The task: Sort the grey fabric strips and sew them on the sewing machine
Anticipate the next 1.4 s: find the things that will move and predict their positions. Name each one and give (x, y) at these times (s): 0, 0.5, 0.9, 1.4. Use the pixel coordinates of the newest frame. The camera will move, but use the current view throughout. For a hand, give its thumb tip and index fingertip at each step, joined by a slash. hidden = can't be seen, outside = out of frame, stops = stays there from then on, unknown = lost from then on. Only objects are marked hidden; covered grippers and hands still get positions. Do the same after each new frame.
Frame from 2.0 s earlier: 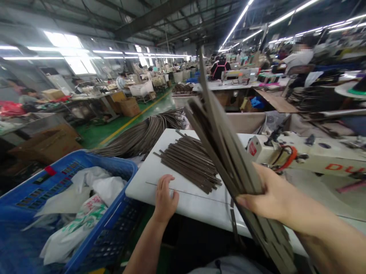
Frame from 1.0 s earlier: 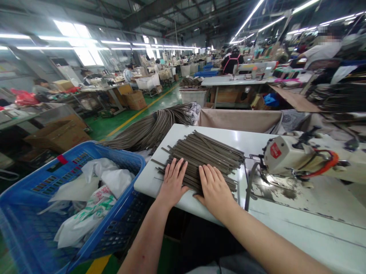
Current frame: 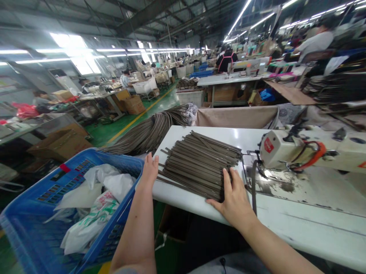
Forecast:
left hand: (155, 156)/(151, 152) (159, 152)/(161, 149) (169, 145)/(172, 146) unknown

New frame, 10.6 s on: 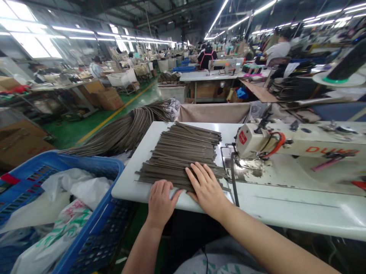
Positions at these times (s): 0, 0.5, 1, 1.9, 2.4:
bundle of grey fabric strips: (178, 174) (179, 179) (182, 176) (184, 163) (185, 168)
left hand: (179, 188)/(172, 189) (173, 187)/(159, 174) (175, 181)/(164, 156) (180, 170)/(172, 148) (183, 177)/(175, 153)
right hand: (188, 190)/(186, 168) (197, 192)/(209, 166) (200, 187)/(215, 162) (202, 173)/(213, 152) (205, 181)/(220, 157)

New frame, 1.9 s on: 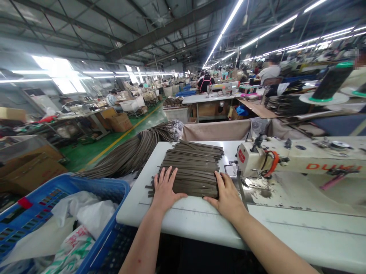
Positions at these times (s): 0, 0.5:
left hand: (184, 192)/(176, 169) (187, 200)/(179, 173)
right hand: (207, 194)/(216, 172) (210, 204)/(222, 176)

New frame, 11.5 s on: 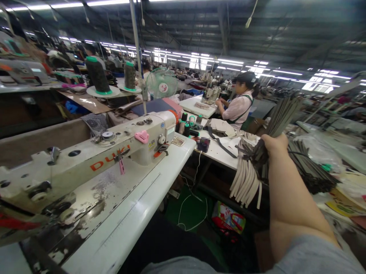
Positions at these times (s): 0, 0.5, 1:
bundle of grey fabric strips: (276, 128) (269, 99) hidden
right hand: (262, 136)/(266, 133) (251, 120)/(258, 114) unknown

